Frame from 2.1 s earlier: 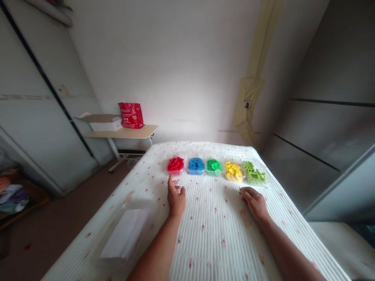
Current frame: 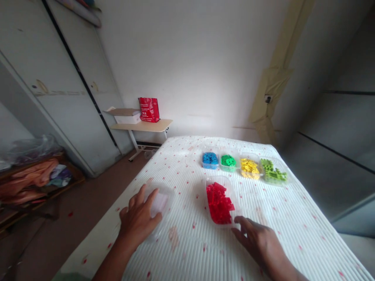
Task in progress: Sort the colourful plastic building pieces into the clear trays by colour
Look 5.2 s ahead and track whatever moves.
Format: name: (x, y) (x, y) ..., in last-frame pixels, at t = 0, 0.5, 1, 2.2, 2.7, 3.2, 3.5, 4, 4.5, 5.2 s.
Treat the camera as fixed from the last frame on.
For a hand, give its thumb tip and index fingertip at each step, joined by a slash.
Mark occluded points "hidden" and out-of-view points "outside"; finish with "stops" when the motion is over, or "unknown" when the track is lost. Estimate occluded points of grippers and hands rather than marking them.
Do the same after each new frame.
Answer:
clear tray of red pieces: (220, 204) (221, 206) (221, 206) (220, 204) (220, 207) (219, 209) (220, 210) (220, 211) (220, 212) (220, 215)
clear lid with red and white label: (154, 208) (170, 197) (215, 195) (220, 199) (219, 203) (219, 206) (220, 205) (219, 207) stops
left hand: (155, 212)/(156, 191) (164, 200)/(173, 176) (203, 193)/(211, 193) (205, 182)/(204, 188) (208, 182)/(208, 184) (211, 182)/(209, 187) (211, 180)/(210, 186) (211, 181)/(211, 185) (211, 181)/(211, 186) (207, 213)/(210, 207)
right hand: (237, 229)/(234, 224) (236, 201)/(230, 194) (227, 185)/(226, 172) (226, 183)/(226, 184) (230, 190)/(233, 191) (229, 182)/(227, 185) (225, 179)/(226, 189) (224, 182)/(225, 187) (228, 182)/(225, 185) (235, 213)/(235, 221)

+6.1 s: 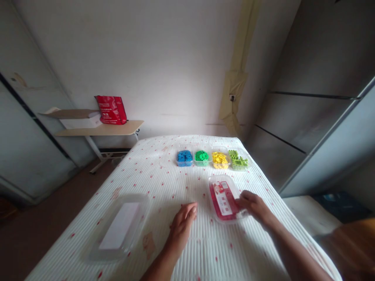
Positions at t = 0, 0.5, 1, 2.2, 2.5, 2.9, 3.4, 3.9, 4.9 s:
clear tray of red pieces: (226, 201) (276, 212) stops
clear tray of blue pieces: (185, 158) (185, 158) (185, 158) (188, 204) stops
clear lid with red and white label: (226, 198) (278, 209) stops
clear lid with pink picture label: (120, 226) (120, 226) (120, 226) (124, 219) (126, 220) (122, 215) (174, 214) (192, 199) (189, 200)
left hand: (193, 208)/(197, 204) (195, 211)/(198, 209) (178, 205)/(182, 205) (138, 226)/(129, 207) (133, 231)/(123, 211) (127, 226)/(120, 206) (149, 220)/(177, 203) (172, 192)/(170, 187) (176, 180)/(173, 187)
right hand: (238, 200)/(245, 205) (292, 210)/(298, 220) (209, 193)/(205, 185) (196, 218)/(195, 214) (204, 193)/(205, 194) (207, 191)/(207, 193) (194, 184)/(191, 171) (197, 175)/(193, 175) (193, 177)/(198, 180)

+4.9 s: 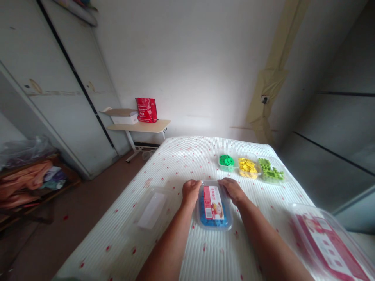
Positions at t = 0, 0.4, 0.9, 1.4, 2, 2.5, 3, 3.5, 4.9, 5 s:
clear tray of blue pieces: (214, 208) (214, 208) (214, 208) (214, 208) (231, 210) (268, 227) (279, 232) (271, 235) stops
clear tray of green pieces: (227, 162) (227, 162) (227, 162) (227, 162) (227, 162) (227, 162) (227, 162) (227, 162) (200, 164) (196, 163)
clear tray of yellow pieces: (248, 167) (248, 167) (248, 167) (248, 167) (248, 167) (248, 167) (248, 167) (248, 167) (217, 165) (213, 164)
clear tray of lime pieces: (271, 171) (271, 171) (271, 171) (271, 171) (271, 171) (271, 171) (271, 171) (271, 171) (236, 166) (232, 165)
clear lid with pink picture label: (213, 204) (214, 204) (213, 204) (213, 204) (230, 207) (268, 223) (279, 228) (271, 229) stops
left hand: (201, 181)/(198, 188) (200, 182)/(199, 187) (200, 193)/(198, 193) (203, 215)/(200, 210) (218, 218)/(215, 214) (255, 234)/(250, 227) (263, 239)/(257, 229) (241, 202)/(239, 201) (196, 167)/(196, 171) (192, 168)/(192, 172)
right hand: (219, 181)/(223, 185) (218, 181)/(222, 185) (227, 191)/(229, 197) (231, 219)/(233, 219) (266, 209)/(263, 202) (334, 210)/(332, 206) (326, 219)/(325, 212) (325, 204)/(321, 194) (227, 166)/(228, 163) (224, 165)/(225, 162)

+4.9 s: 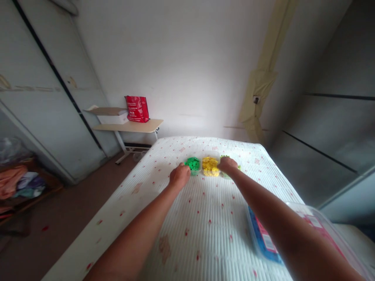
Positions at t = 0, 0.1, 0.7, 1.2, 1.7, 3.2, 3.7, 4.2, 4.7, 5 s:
clear tray of green pieces: (193, 165) (189, 165) (186, 203) (188, 218) stops
plain clear lid: (141, 219) (141, 219) (141, 219) (143, 217) (144, 216) (189, 211) stops
left hand: (189, 170)/(189, 173) (185, 171)/(185, 175) (180, 223)/(181, 230) (152, 230)/(148, 207) (147, 235)/(145, 208) (174, 207)/(173, 193) (170, 208)/(173, 196) (178, 185)/(180, 187) (179, 186)/(181, 193) (179, 186)/(181, 195)
right hand: (221, 167)/(222, 164) (217, 166)/(218, 163) (208, 160)/(213, 158) (197, 188)/(199, 187) (209, 212)/(207, 213) (204, 194)/(203, 185) (205, 196)/(205, 187) (200, 184)/(202, 191) (201, 186)/(202, 193) (201, 187)/(200, 193)

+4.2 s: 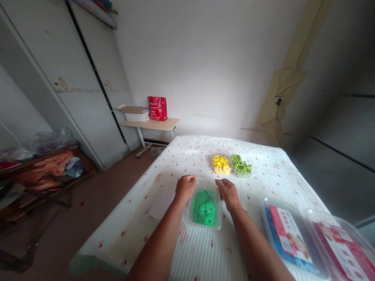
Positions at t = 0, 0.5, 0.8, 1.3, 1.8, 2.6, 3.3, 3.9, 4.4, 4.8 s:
clear tray of green pieces: (204, 208) (204, 208) (204, 207) (205, 207) (206, 208) (221, 194) (303, 190) (306, 197) stops
plain clear lid: (204, 204) (204, 204) (205, 203) (205, 204) (206, 205) (221, 191) (305, 187) (311, 196) stops
left hand: (195, 178)/(196, 181) (196, 179)/(197, 187) (196, 180)/(197, 188) (195, 182)/(194, 180) (194, 200)/(192, 190) (204, 190)/(204, 180) (212, 198)/(211, 195) (215, 199)/(213, 196) (214, 201)/(215, 197) (201, 201)/(205, 198)
right hand: (216, 179)/(218, 186) (217, 181)/(218, 188) (217, 182)/(215, 188) (217, 188)/(217, 195) (217, 210)/(214, 209) (235, 200)/(233, 183) (321, 194)/(316, 197) (307, 175)/(305, 176) (253, 166)/(254, 164) (228, 170)/(225, 169)

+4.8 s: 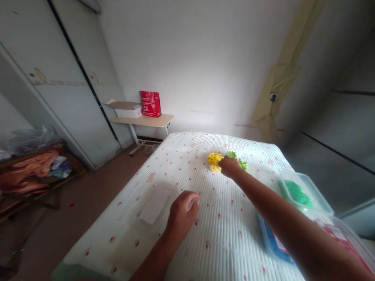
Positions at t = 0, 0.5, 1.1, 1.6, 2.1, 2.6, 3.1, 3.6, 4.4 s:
clear tray of yellow pieces: (215, 162) (205, 180) (198, 201) stops
small clear lid with red and white label: (155, 205) (157, 205) (152, 205) (139, 207) (125, 179) (196, 184) (199, 197) stops
left hand: (195, 202)/(200, 198) (163, 226)/(157, 200) (150, 213)/(152, 194) (142, 202)/(147, 193) (115, 189)/(117, 182) (179, 188)/(179, 182) (182, 198)/(183, 194) (188, 181)/(187, 181) (193, 177)/(191, 180)
right hand: (224, 168)/(220, 167) (202, 192)/(201, 192) (199, 212)/(202, 215) (204, 204)/(206, 212) (206, 201)/(206, 205) (209, 181)/(212, 168) (213, 189)/(214, 181) (215, 178)/(216, 177) (211, 177)/(213, 182)

